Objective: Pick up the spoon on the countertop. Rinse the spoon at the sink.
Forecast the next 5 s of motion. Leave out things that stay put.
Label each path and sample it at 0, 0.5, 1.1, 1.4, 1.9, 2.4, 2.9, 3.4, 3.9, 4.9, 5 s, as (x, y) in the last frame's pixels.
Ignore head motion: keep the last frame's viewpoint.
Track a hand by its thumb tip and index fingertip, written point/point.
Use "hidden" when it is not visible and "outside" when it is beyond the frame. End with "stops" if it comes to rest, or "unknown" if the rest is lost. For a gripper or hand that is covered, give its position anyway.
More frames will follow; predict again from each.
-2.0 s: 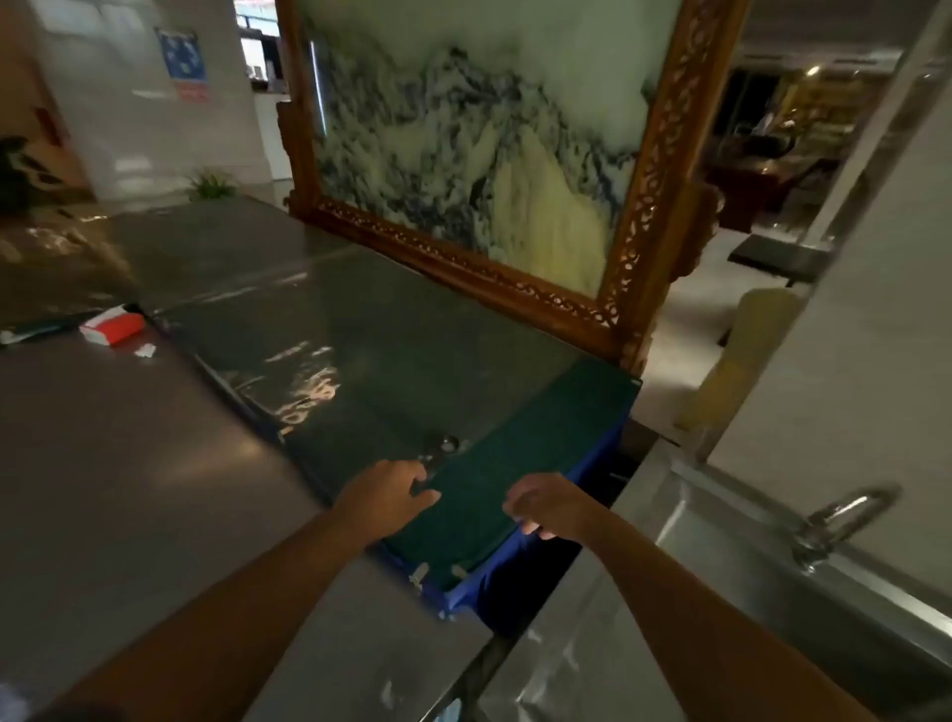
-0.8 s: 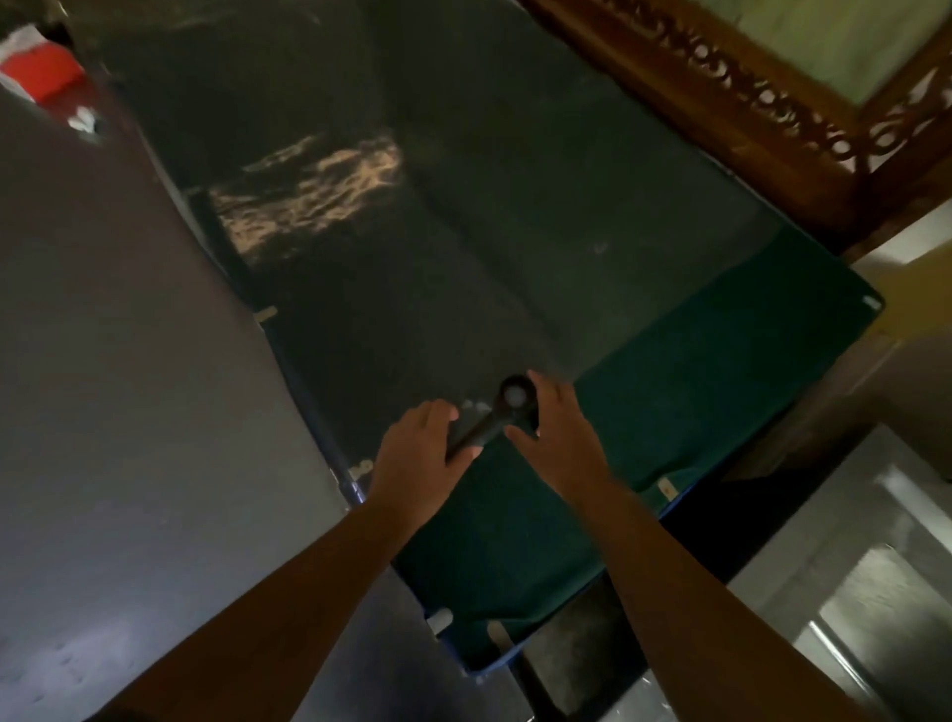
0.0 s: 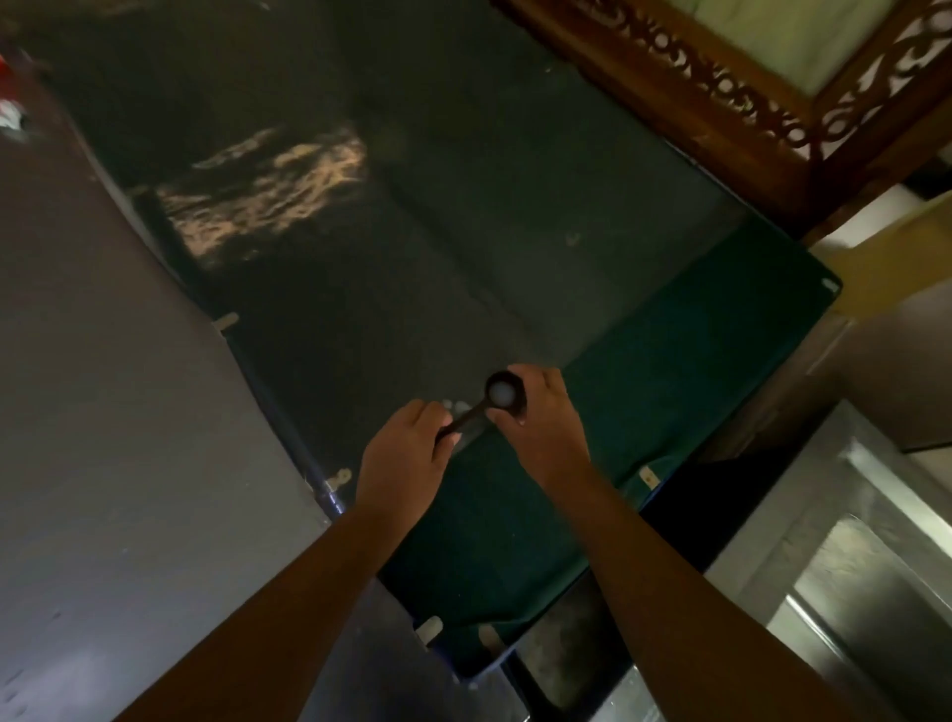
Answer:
dark long-handled spoon: (460, 423) (503, 434) outside hidden hidden hidden hidden outside outside outside outside
left hand: (453, 434)/(443, 428) (496, 442)/(488, 439) outside unknown
right hand: (488, 413)/(508, 375) (549, 432)/(586, 393) outside unknown

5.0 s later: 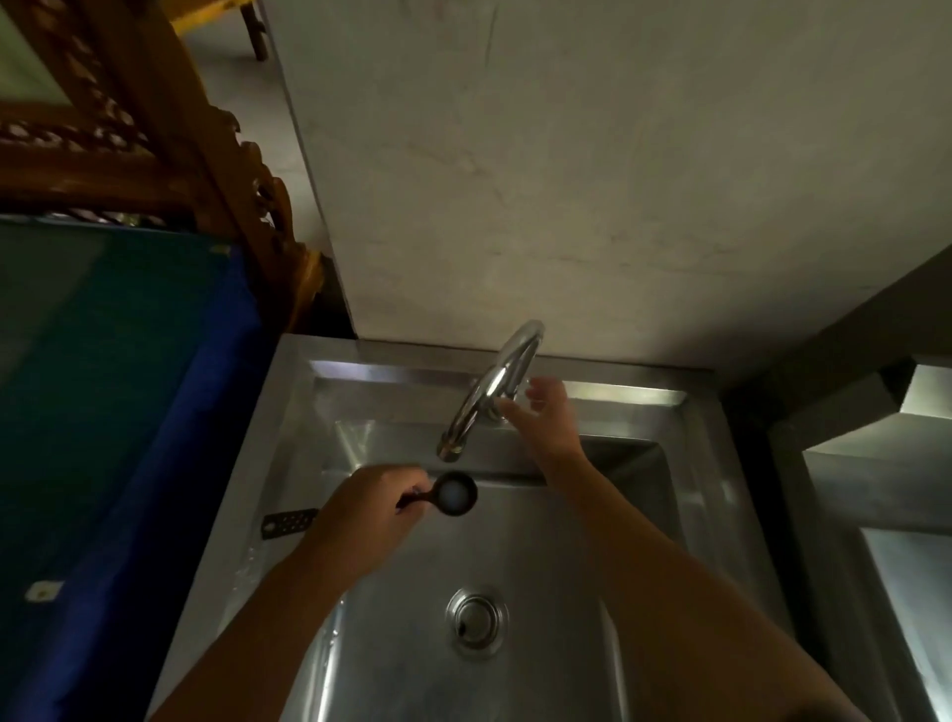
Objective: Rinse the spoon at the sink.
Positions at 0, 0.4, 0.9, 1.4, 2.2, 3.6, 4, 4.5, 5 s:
dark long-handled spoon: (387, 506) (392, 499) (399, 491) (395, 490) (382, 507) (442, 495) (424, 487) (409, 495) (443, 527)
chrome faucet lever: (491, 399) (484, 390) (486, 380) (482, 374) stops
left hand: (423, 504)/(429, 501) (429, 490)/(433, 489) (438, 483)/(441, 488) (434, 481)/(438, 478) (421, 499)/(424, 499) (453, 482)/(470, 486) (426, 490)/(411, 509) (431, 492)/(415, 518) (438, 489)/(453, 509)
right hand: (496, 403)/(526, 383) (476, 393)/(480, 391) (477, 379)/(485, 391) (480, 371)/(489, 382) (489, 405)/(497, 390) (449, 465)/(415, 461) (436, 470)/(439, 513) (454, 458)/(459, 458) (463, 511)/(432, 556)

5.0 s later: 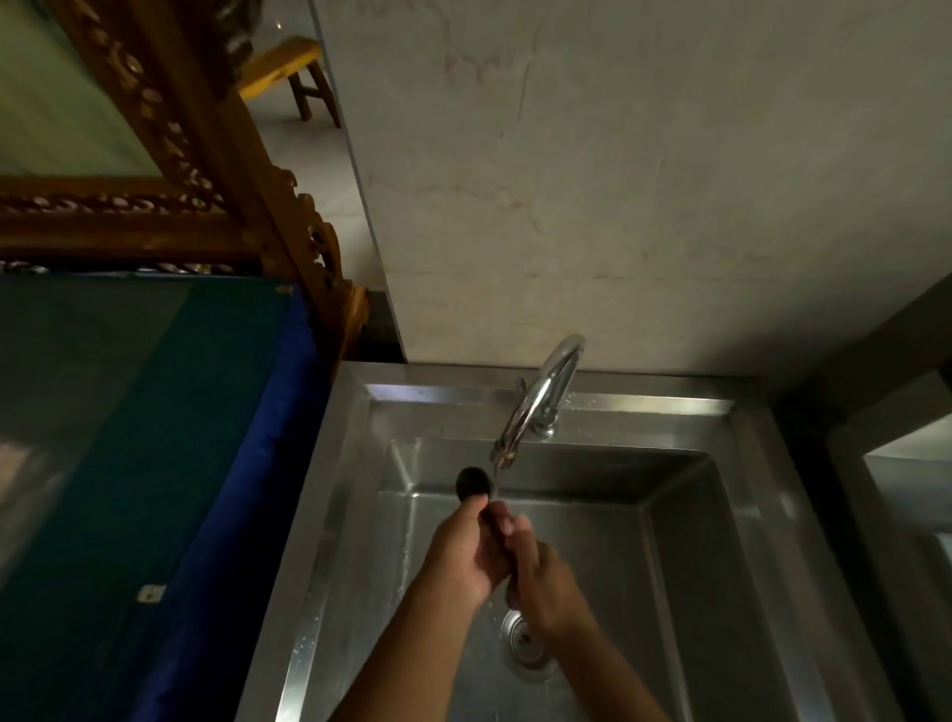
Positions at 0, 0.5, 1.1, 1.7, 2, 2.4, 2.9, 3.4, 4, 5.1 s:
dark long-handled spoon: (497, 533) (555, 509) (558, 551) (547, 508) (520, 491) (503, 485) (508, 490) (517, 497) (522, 513) (522, 516)
left hand: (490, 498)/(505, 515) (496, 482)/(485, 503) (508, 485)/(518, 493) (487, 456)/(505, 463) (475, 439)/(490, 458) (454, 429)/(461, 444) (474, 436)/(479, 454) (482, 451)/(486, 463) (467, 456)/(468, 473) (475, 462)/(475, 480)
right hand: (515, 517)/(488, 560) (550, 510)/(582, 545) (545, 531)/(561, 578) (535, 502)/(532, 528) (484, 478)/(487, 498) (518, 498)/(521, 511) (512, 486)/(511, 505) (492, 491)/(501, 502) (564, 499)/(575, 533) (519, 436)/(515, 415)

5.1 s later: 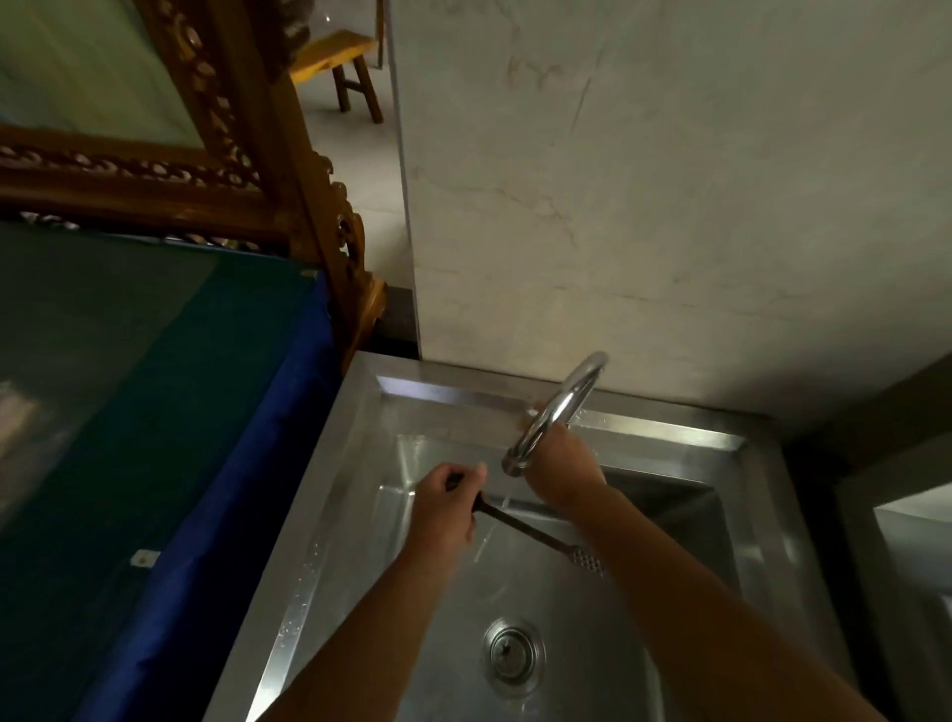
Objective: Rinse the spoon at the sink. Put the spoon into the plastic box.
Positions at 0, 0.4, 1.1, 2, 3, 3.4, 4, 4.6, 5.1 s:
dark long-handled spoon: (524, 527) (511, 544) outside hidden outside outside hidden hidden hidden
left hand: (483, 467)/(480, 485) (458, 477)/(457, 499) outside/(505, 679) unknown
right hand: (528, 446)/(526, 425) (538, 555)/(541, 570) outside outside unknown

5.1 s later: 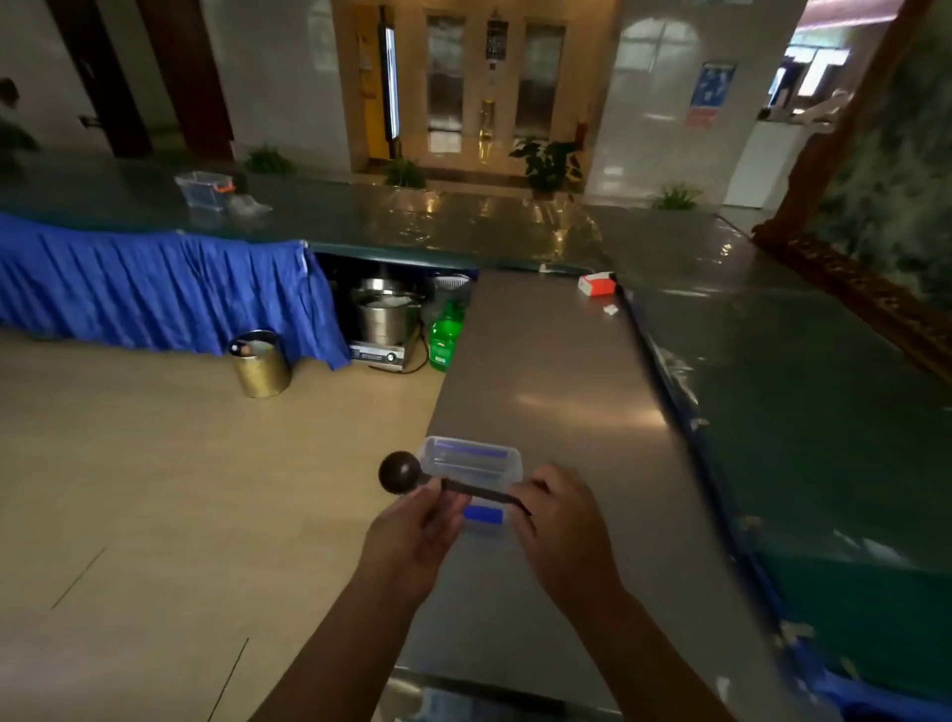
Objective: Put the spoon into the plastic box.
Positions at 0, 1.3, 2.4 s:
dark long-handled spoon: (473, 491) (468, 470) (466, 474)
left hand: (444, 488)/(452, 485) (433, 449)/(456, 470) (439, 445)/(459, 466)
right hand: (514, 506)/(515, 507) (490, 484)/(491, 485) (486, 486)/(486, 485)

